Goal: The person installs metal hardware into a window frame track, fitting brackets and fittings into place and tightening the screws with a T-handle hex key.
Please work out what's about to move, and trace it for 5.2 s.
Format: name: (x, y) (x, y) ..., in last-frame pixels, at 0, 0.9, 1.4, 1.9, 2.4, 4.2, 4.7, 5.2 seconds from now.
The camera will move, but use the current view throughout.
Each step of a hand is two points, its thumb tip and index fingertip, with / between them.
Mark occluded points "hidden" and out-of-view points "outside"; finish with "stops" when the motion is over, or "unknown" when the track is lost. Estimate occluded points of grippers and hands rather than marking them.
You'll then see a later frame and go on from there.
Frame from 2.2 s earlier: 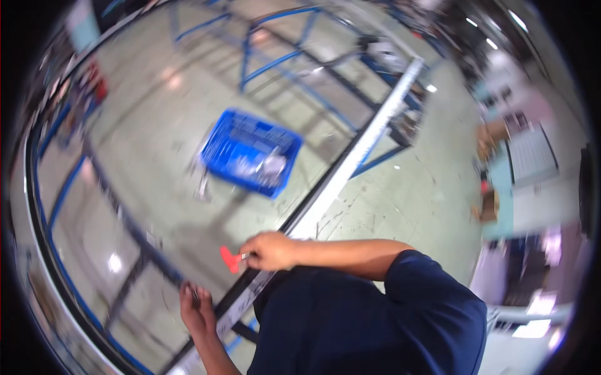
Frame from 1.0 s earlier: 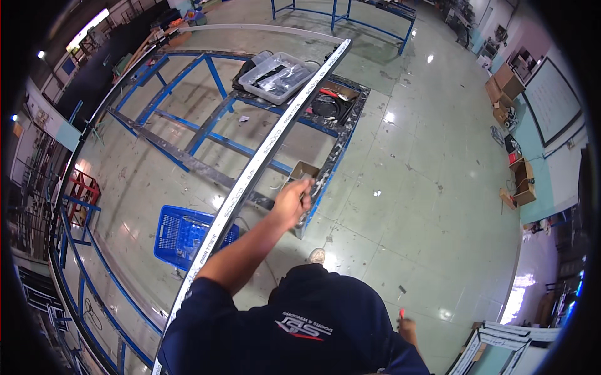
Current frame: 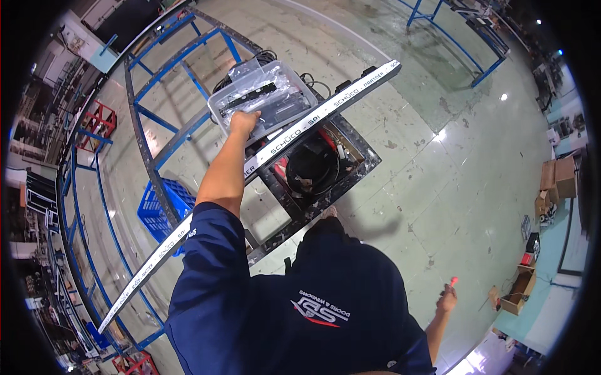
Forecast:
red T-handle hex key: (453, 284) (427, 151) (327, 90) (339, 114) (392, 78) (183, 370) (167, 361) (134, 337)
clear plastic bag: (280, 111) (281, 112) (318, 141) (340, 182) (296, 186) hidden hidden hidden
black U-shaped hinge bracket: hidden (284, 109) (327, 137) (354, 161) (374, 115) outside (180, 374) (139, 345)
small black hinge leaf: hidden hidden (322, 132) (349, 159) (372, 107) outside (177, 374) (139, 348)
left hand: (256, 111)/(245, 115) (269, 121)/(255, 118) (306, 166)/(303, 166) (328, 199)/(325, 205) (297, 197)/(287, 207) outside outside (139, 355)/(132, 351)
right hand: (446, 283)/(443, 287) (426, 156)/(426, 161) (336, 99)/(328, 103) (347, 117)/(346, 127) (394, 85)/(386, 93) (188, 372)/(193, 372) (170, 365)/(177, 365) (136, 339)/(143, 342)

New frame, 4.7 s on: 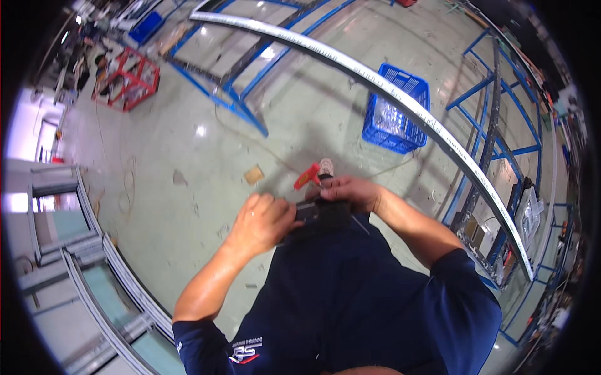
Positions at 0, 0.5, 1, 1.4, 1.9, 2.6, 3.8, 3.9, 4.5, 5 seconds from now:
red T-handle hex key: (313, 178) (316, 94) (369, 66) (379, 55) (366, 49) (413, 97) (490, 225) (491, 225) (498, 242) (502, 252)
black U-shaped hinge bracket: (317, 219) (331, 115) (361, 77) (373, 61) (362, 52) (404, 118) (483, 219) (485, 218) (493, 248) (499, 260)
small black hinge leaf: (306, 211) (321, 107) hidden hidden hidden (404, 100) hidden hidden hidden hidden
left hand: (296, 223)/(290, 214) (312, 117)/(313, 98) (360, 58)/(355, 50) (361, 51)/(358, 49) (342, 43)/(345, 41) (381, 93)/(399, 96) (486, 198)/(487, 202) (488, 199)/(489, 203) (495, 232)/(495, 229) (503, 252)/(504, 252)
right hand: (322, 192)/(308, 196) (326, 105)/(315, 116) (375, 78)/(363, 82) (382, 59)/(373, 68) (363, 51)/(355, 60) (404, 108)/(397, 104) (485, 227)/(480, 216) (488, 227)/(482, 215) (497, 252)/(493, 232) (498, 268)/(497, 245)

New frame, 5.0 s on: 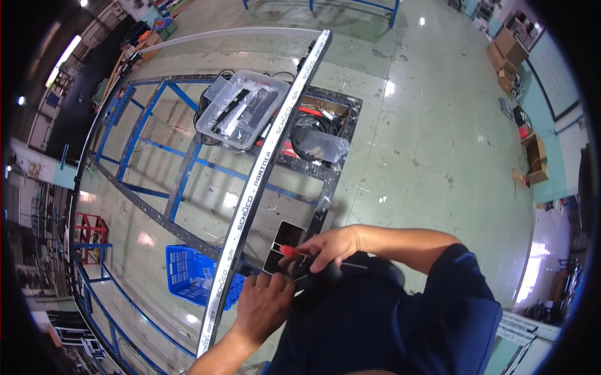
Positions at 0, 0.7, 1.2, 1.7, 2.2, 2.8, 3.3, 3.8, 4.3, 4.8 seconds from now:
red T-handle hex key: (293, 251) (307, 155) (304, 142) (311, 135) (317, 123) (285, 180) (281, 341) (287, 327) (297, 260) (315, 81)
black U-shaped hinge bracket: (302, 274) (330, 166) (316, 139) (323, 146) (324, 140) (288, 233) (312, 364) (314, 353) (323, 300) (302, 234)
small black hinge leaf: hidden (296, 151) (289, 125) (253, 105) stops
left hand: (286, 293)/(287, 284) (310, 184)/(304, 167) (301, 148)/(293, 136) (251, 107)/(249, 120) (237, 112)/(229, 119) (277, 258)/(288, 234) (307, 368)/(302, 356) (303, 362)/(301, 347) (305, 313)/(313, 307) (281, 245)/(290, 237)
right hand: (316, 270)/(285, 262) (331, 159)/(306, 171) (328, 131)/(313, 153) (328, 124)/(325, 143) (336, 118)/(326, 132) (306, 201)/(290, 205) (301, 344)/(293, 342) (309, 330)/(300, 330) (313, 266)/(313, 267) (314, 91)/(313, 89)

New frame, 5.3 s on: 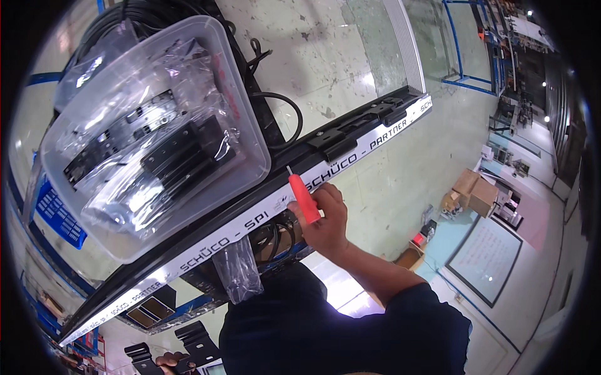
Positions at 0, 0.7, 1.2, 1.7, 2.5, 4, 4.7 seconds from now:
red T-handle hex key: (306, 203) (311, 220) (304, 214) (330, 155) (181, 374) (92, 368) hidden
black U-shaped hinge bracket: (176, 360) (171, 331) (165, 357) (184, 350) outside (101, 368) hidden
left hand: (163, 367)/(169, 360) (153, 348)/(159, 343) (163, 353)/(169, 349) (165, 358)/(180, 344) (193, 374)/outside (97, 366)/(95, 362) (77, 355)/(76, 350)
right hand: (294, 204)/(311, 207) (298, 219)/(310, 214) (295, 215)/(306, 209) (310, 166)/(320, 165) outside/(190, 371) (100, 372)/(96, 367) unknown

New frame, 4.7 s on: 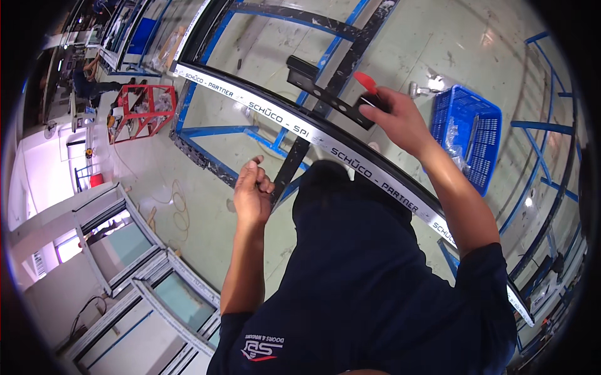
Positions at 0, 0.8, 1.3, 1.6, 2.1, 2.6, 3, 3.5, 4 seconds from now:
red T-handle hex key: (369, 86) (297, 92) (280, 116) (274, 120) (271, 125) (280, 130) (278, 124) (279, 129) (283, 130)
black U-shaped hinge bracket: (332, 97) (271, 88) (265, 93) (266, 95) (268, 98) (272, 102) (273, 101) (272, 100) (282, 103)
left hand: (251, 162)/(261, 157) (236, 96)/(242, 70) (233, 106)/(247, 90) (228, 106)/(245, 92) (226, 109)/(244, 94) (222, 110)/(241, 96) (221, 110)/(239, 97) (226, 107)/(243, 92) (266, 114)/(279, 105)
right hand: (363, 109)/(361, 100) (296, 104)/(301, 93) (285, 124)/(286, 107) (281, 127)/(284, 110) (283, 134)/(283, 115) (292, 137)/(293, 121) (292, 129)/(293, 118) (290, 136)/(292, 120) (294, 135)/(294, 125)

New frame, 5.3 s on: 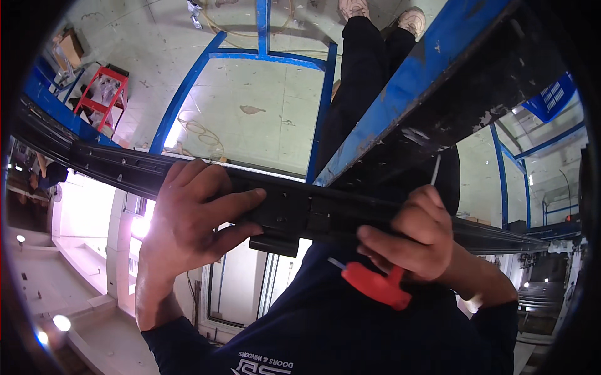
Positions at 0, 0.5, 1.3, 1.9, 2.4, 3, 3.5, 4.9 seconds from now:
red T-handle hex key: (392, 278) (339, 255) (483, 231) (550, 236) (454, 71) outside (301, 15) (296, 46)
small silver screw: hidden hidden hidden (247, 163) (254, 159) (278, 159) (285, 188) (285, 195)
left hand: (256, 232)/(257, 193) (255, 229)/(275, 202) (257, 227)/(259, 190) (246, 172)/(260, 146) (253, 170)/(259, 139) (274, 166)/(282, 146) (289, 184)/(299, 175) (288, 180)/(288, 169)
right hand: (373, 244)/(371, 231) (341, 241)/(319, 210) (427, 245)/(445, 202) unknown

